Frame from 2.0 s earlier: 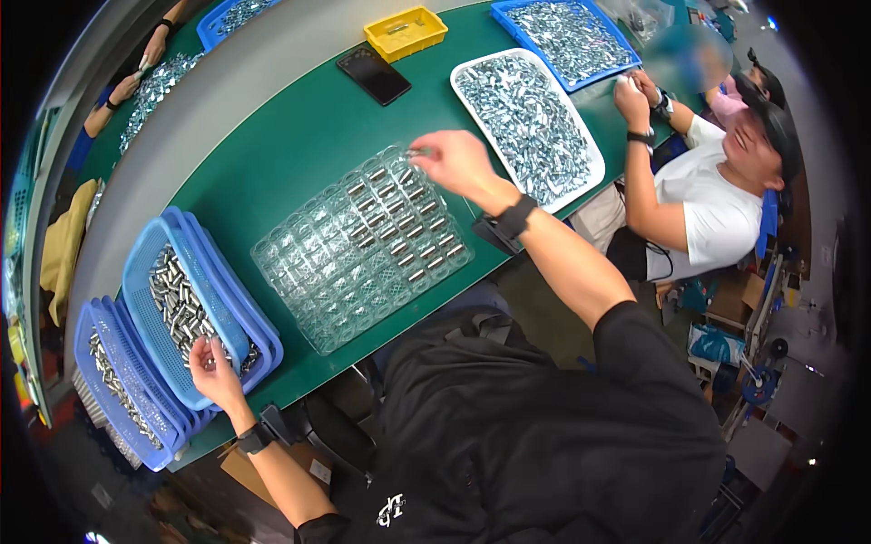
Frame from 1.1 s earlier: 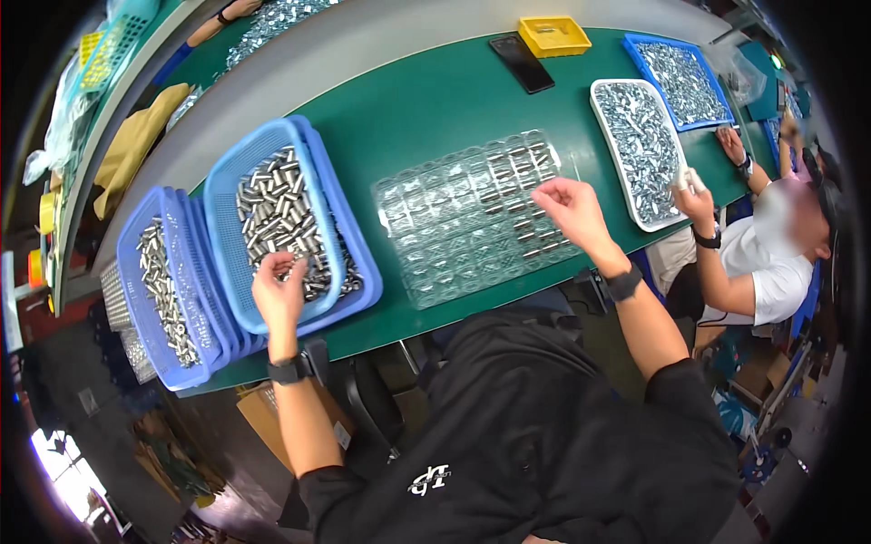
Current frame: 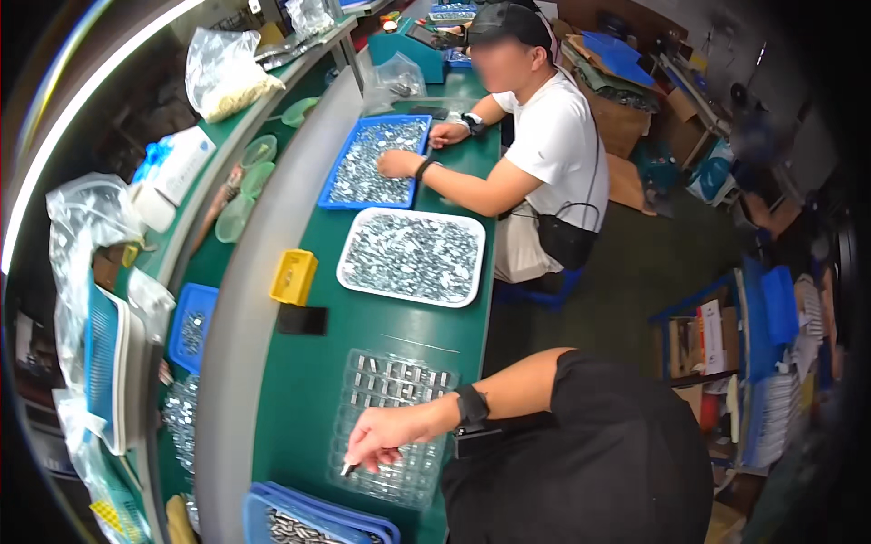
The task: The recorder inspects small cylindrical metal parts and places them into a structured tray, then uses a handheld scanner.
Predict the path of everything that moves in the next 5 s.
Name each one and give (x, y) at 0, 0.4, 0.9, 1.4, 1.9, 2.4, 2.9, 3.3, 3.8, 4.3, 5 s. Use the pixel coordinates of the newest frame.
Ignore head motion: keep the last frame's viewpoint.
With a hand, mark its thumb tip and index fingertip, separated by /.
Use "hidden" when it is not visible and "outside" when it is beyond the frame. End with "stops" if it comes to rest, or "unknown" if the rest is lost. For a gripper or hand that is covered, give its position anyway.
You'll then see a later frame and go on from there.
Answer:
small steel cylinder: (348, 469) (345, 458) (349, 473) (351, 463) (365, 466) (384, 498) (387, 492) (392, 489) (397, 494) (392, 492) (396, 508)
left hand: outside outside outside outside (354, 537)/outside (379, 509)/(394, 504) (393, 499)/(386, 498) (399, 497)/(390, 496) (400, 503)/(395, 502) (397, 500)/(384, 494) (403, 517)/(383, 511)
right hand: (347, 458)/(357, 466) (349, 448)/(357, 459) (352, 463)/(360, 472) (355, 455)/(361, 464) (375, 467)/(368, 467) (393, 498)/(373, 492) (389, 481)/(378, 479) (395, 481)/(385, 478) (405, 489)/(386, 481) (404, 490)/(386, 484) (412, 508)/(390, 500)

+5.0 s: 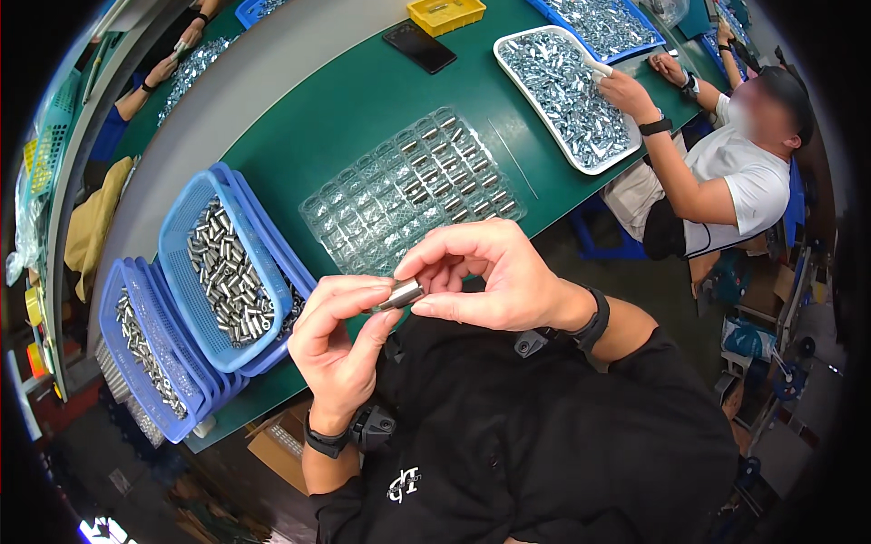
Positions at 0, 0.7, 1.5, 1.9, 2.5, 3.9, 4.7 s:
small steel cylinder: (400, 294) (387, 303) (417, 276) (457, 209) (398, 171) (397, 222) hidden
left hand: (394, 311)/(382, 286) (391, 302)/(375, 283) (418, 294)/(399, 282) (411, 293)/(393, 279) (250, 334)/(243, 331) (259, 279)/(251, 282) (371, 247)/(365, 236)
right hand: (423, 308)/(405, 277) (392, 316)/(381, 290) (431, 283)/(414, 264) (461, 220)/(454, 208) (409, 179)/(403, 175) (395, 235)/(395, 224) (385, 226)/(401, 244)

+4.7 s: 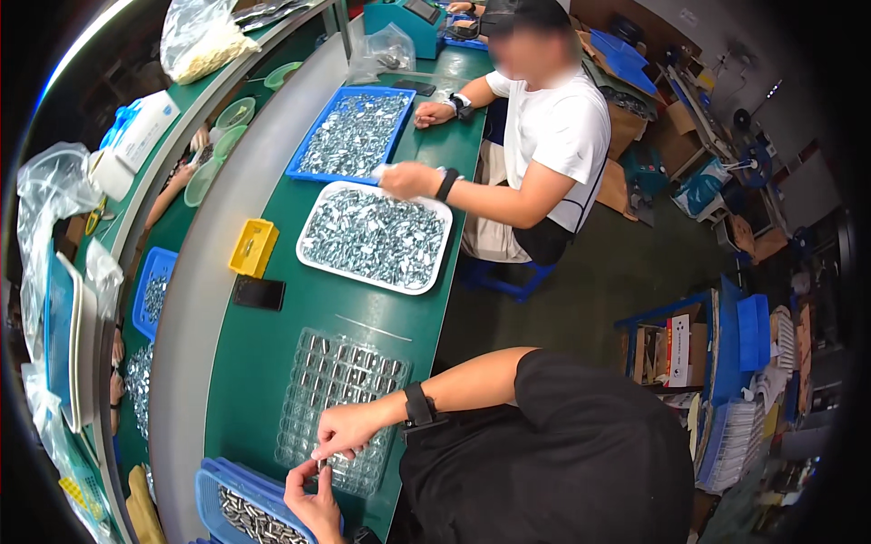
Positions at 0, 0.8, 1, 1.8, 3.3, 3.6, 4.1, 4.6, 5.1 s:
small steel cylinder: (321, 462) (323, 468) (324, 494) (311, 484) (310, 490) (308, 483) (305, 481) stops
left hand: (324, 468)/(315, 465) (316, 483)/(325, 482) (324, 504)/(318, 502) (315, 491)/(321, 489) (318, 497)/(300, 495) (322, 493)/(309, 487) (317, 490)/(300, 484) (321, 485)/(307, 480) (319, 478)/(306, 472)
right hand: (317, 456)/(339, 455) (315, 466)/(339, 477) (310, 491)/(338, 504) (321, 485)/(310, 477) (324, 489)/(303, 481) (319, 481)/(299, 476) (320, 484)/(300, 473) (318, 477)/(302, 468) (300, 484)/(286, 475)

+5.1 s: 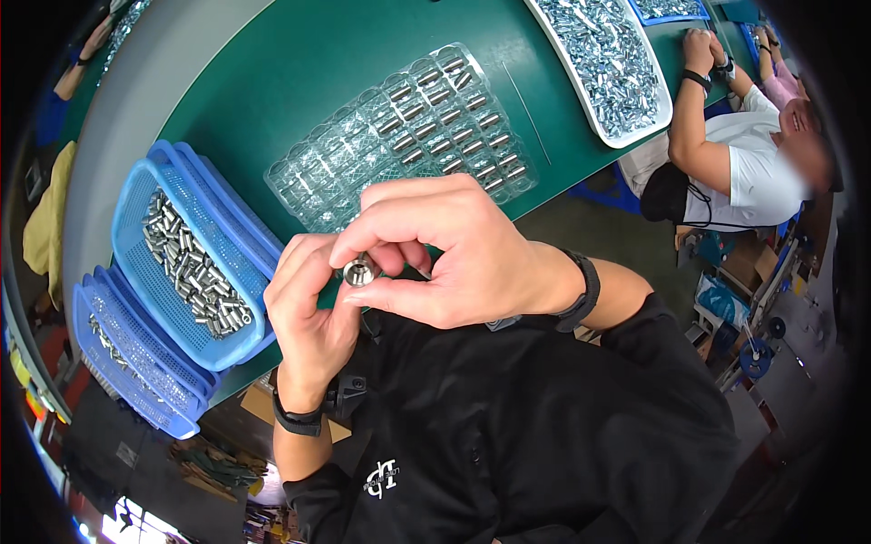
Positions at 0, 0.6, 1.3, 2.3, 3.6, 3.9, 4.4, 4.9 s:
small steel cylinder: (359, 272) (385, 188) (368, 107) (383, 119) stops
small steel cylinder: hidden hidden (220, 276) (408, 280) (420, 298) (420, 299) (418, 296) (389, 308)
left hand: (368, 266)/(353, 248) (329, 255)/(319, 238) (225, 276)/(217, 276) (410, 301)/(397, 289) (407, 307)/(395, 293) (406, 308)/(389, 291) (404, 307)/(391, 287) (385, 296)/(378, 275)
right hand: (361, 286)/(349, 261) (402, 196)/(394, 180) (389, 116)/(388, 108) (434, 275)/(410, 267) (453, 305)/(423, 277) (452, 299)/(422, 280) (447, 302)/(424, 282) (403, 332)/(389, 316)

